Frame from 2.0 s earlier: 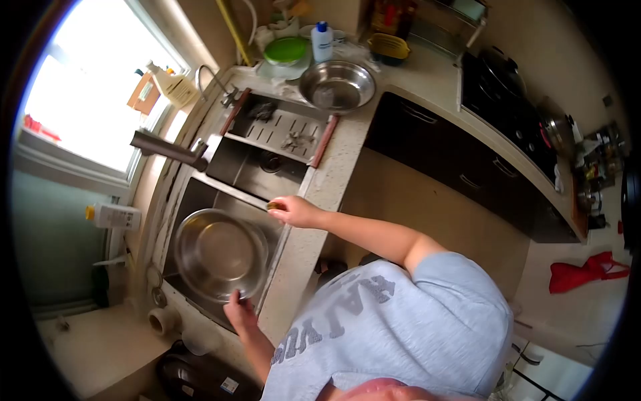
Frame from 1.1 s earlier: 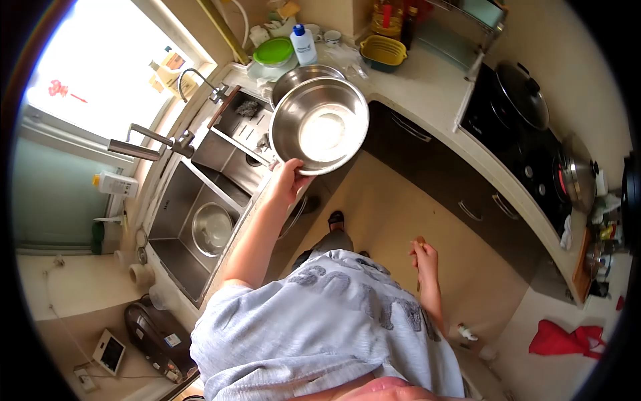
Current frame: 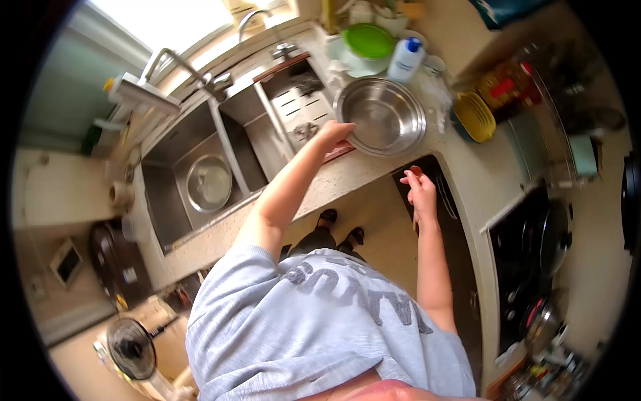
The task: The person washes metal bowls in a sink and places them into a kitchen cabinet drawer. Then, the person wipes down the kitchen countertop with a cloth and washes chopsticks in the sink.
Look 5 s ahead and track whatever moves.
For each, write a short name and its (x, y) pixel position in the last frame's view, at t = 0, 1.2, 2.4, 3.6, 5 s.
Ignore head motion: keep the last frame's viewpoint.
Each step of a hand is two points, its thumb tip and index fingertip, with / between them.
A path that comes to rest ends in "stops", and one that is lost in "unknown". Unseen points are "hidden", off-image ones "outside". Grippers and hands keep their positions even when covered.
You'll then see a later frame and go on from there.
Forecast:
stainless steel bowl: (382, 116) (333, 185) (197, 203) (216, 157) (205, 179)
stainless steel bowl: (377, 113) (321, 182) (205, 196) (229, 140) (309, 97)
gold spoon: (416, 185) (393, 221) (254, 171) (250, 114) (352, 75)
left hand: (356, 124)/(355, 130) (290, 206)/(301, 206) (192, 239)/(192, 243) (196, 186)/(200, 178) (197, 210)/(195, 203)
right hand: (410, 172)/(407, 174) (378, 188)/(382, 167) (241, 175)/(250, 171) (244, 120)/(249, 117) (337, 76)/(353, 75)

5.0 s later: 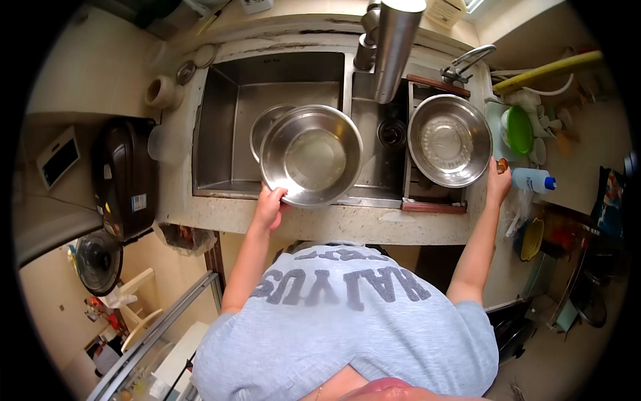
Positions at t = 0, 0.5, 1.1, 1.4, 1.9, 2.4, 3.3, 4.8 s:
stainless steel bowl: (311, 156) (326, 152) (350, 154) (353, 152) (358, 151) (395, 150) (333, 150) (232, 137)
stainless steel bowl: (450, 140) (450, 139) (450, 139) (450, 139) (450, 139) (453, 149) (361, 155) (234, 115)
gold spoon: (502, 166) (432, 87) (428, 82) (427, 80) (424, 76) (483, 186) (409, 187) hidden
left hand: (285, 189)/(282, 175) (299, 185)/(293, 165) (319, 181)/(314, 158) (323, 178)/(318, 159) (325, 179)/(320, 159) (356, 167)/(356, 143) (276, 195)/(284, 160) (213, 159)/(212, 150)
right hand: (493, 157)/(500, 163) (416, 85)/(426, 87) (393, 57)/(394, 64) (394, 58)/(402, 67) (414, 78)/(424, 83) (471, 186)/(467, 187) (397, 179)/(396, 184) (290, 128)/(250, 100)

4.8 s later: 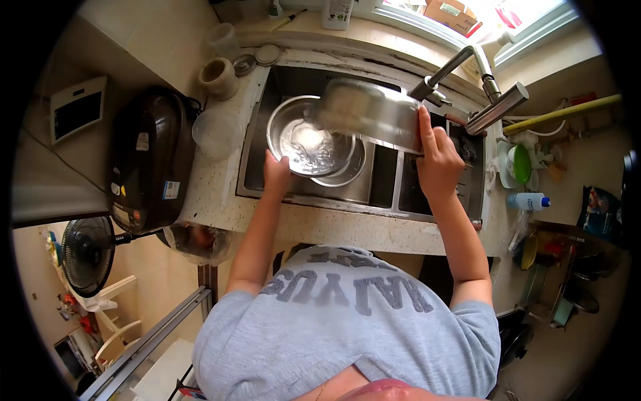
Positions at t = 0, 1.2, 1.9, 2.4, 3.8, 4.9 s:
stainless steel bowl: (309, 138) (332, 62) (290, 68) (311, 68) (340, 127) (389, 227)
stainless steel bowl: (369, 114) (349, 149) (375, 147) (364, 135) (339, 112) (382, 182)
gold spoon: hidden hidden hidden hidden (415, 159) (428, 276)
left hand: (285, 156)/(281, 147) (285, 86)/(289, 43) (245, 103)/(233, 75) (260, 112)/(252, 82) (294, 140)/(293, 130) (361, 229)/(364, 215)
right hand: (429, 138)/(423, 108) (388, 142)/(389, 127) (416, 146)/(423, 137) (407, 132)/(408, 121) (415, 148)/(396, 156) (434, 271)/(425, 267)

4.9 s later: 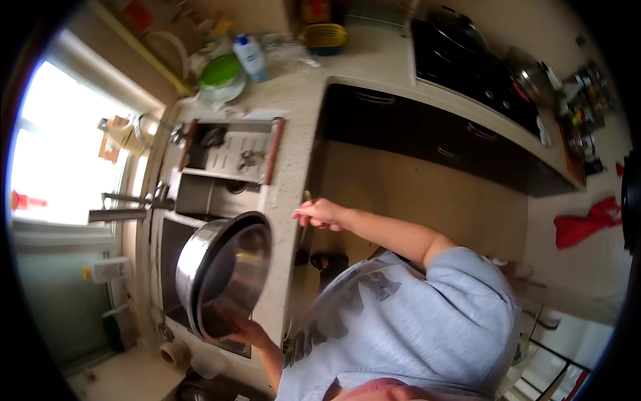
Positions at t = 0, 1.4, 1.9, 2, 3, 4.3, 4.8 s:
stainless steel bowl: (234, 279) (414, 186) (433, 182) (438, 181) (486, 196) hidden hidden
stainless steel bowl: (211, 271) (415, 185) (433, 182) (438, 181) (484, 190) (472, 192) (463, 194)
gold spoon: (306, 214) (451, 161) (451, 165) (451, 169) (494, 208) (491, 202) (476, 209)
dark cabinet drawer with wire rack: (448, 154) (442, 150) (444, 155) (445, 160) (440, 213) stops
left hand: (229, 312)/(218, 308) (414, 193)/(409, 192) (433, 183)/(428, 180) (437, 180)/(435, 178) (473, 183)/(484, 176) (456, 177)/(455, 184) (455, 178)/(452, 182)
right hand: (297, 210)/(295, 219) (457, 157)/(453, 154) (456, 160)/(454, 159) (456, 164)/(453, 163) (495, 201)/(494, 202) (489, 197)/(489, 199) (476, 204)/(476, 203)

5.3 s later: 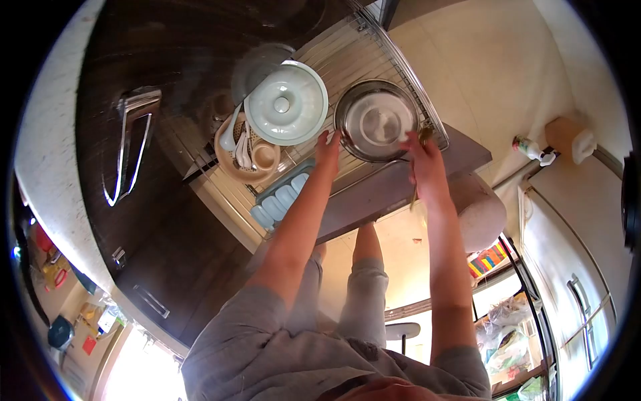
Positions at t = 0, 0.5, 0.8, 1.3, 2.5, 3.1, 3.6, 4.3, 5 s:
gold spoon: (420, 163) (374, 220) (366, 228) (367, 231) (271, 334) (171, 383) (310, 358) (391, 271) (395, 209)
clear plastic mold: hidden hidden hidden (100, 327) (98, 328) (134, 375) (265, 351) (349, 70) (348, 32)
left hand: (337, 131)/(328, 129) (318, 282)/(322, 279) (260, 298)/(265, 295) (159, 329)/(161, 327) (106, 324)/(102, 320) (172, 384)/(166, 382) (288, 355)/(276, 315) (346, 99)/(335, 90) (340, 64)/(326, 36)
right hand: (414, 141)/(407, 139) (364, 216)/(361, 222) (365, 199)/(364, 205) (347, 212)/(348, 209) (277, 339)/(284, 345) (142, 361)/(154, 361) (283, 333)/(292, 330) (384, 257)/(376, 253) (381, 206)/(394, 190)

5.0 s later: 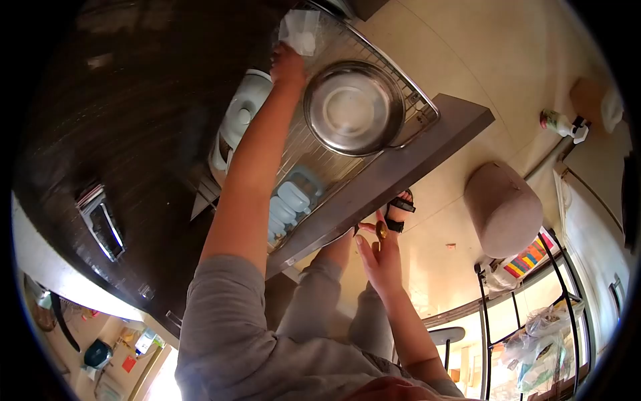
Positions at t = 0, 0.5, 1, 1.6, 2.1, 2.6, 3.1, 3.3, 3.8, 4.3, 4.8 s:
gold spoon: (381, 238) (348, 222) (359, 252) (404, 334) outside hidden hidden hidden hidden hidden hidden
dark cabinet drawer with wire rack: (379, 182) (356, 183) (283, 126) (243, 124) (226, 144) (226, 144) (226, 144) (226, 144) (226, 144) hidden hidden
left hand: (306, 70)/(281, 45) (320, 281)/(318, 272) (263, 196)/(248, 177) (229, 173)/(219, 157) (290, 234)/(288, 221) unknown
right hand: (360, 238)/(380, 213) (339, 215)/(346, 211) (343, 248)/(351, 244) (411, 333)/(402, 331) outside/(417, 396) unknown

